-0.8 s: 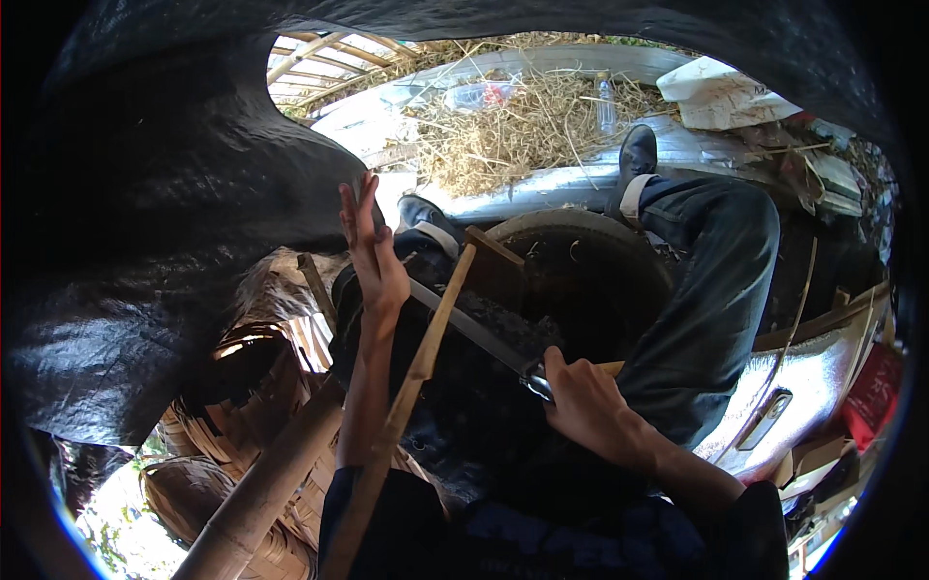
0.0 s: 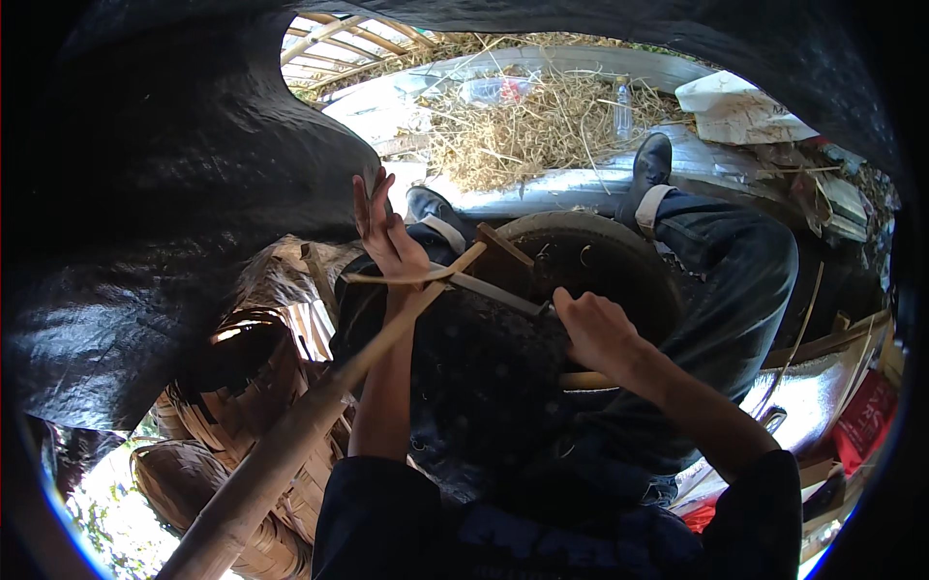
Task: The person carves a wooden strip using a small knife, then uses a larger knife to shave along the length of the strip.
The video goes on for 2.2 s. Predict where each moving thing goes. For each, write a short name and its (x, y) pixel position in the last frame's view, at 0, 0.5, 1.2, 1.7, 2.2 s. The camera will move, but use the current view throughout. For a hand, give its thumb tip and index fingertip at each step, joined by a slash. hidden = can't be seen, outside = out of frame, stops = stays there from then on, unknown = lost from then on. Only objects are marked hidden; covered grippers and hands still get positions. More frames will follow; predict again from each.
large long-bladed knife: (504, 297) (485, 296) (496, 287) (493, 283) (503, 281)
long bamboo strip: (328, 394) (328, 394) (340, 435) (339, 429) (371, 425)
left hand: (395, 212)/(398, 176) (325, 238)/(339, 205) outside/(227, 579) outside (433, 191)/(441, 187)
right hand: (573, 338)/(573, 316) (568, 334)/(566, 311) (545, 314)/(573, 311) (543, 317)/(570, 316) (578, 322)/(585, 304)

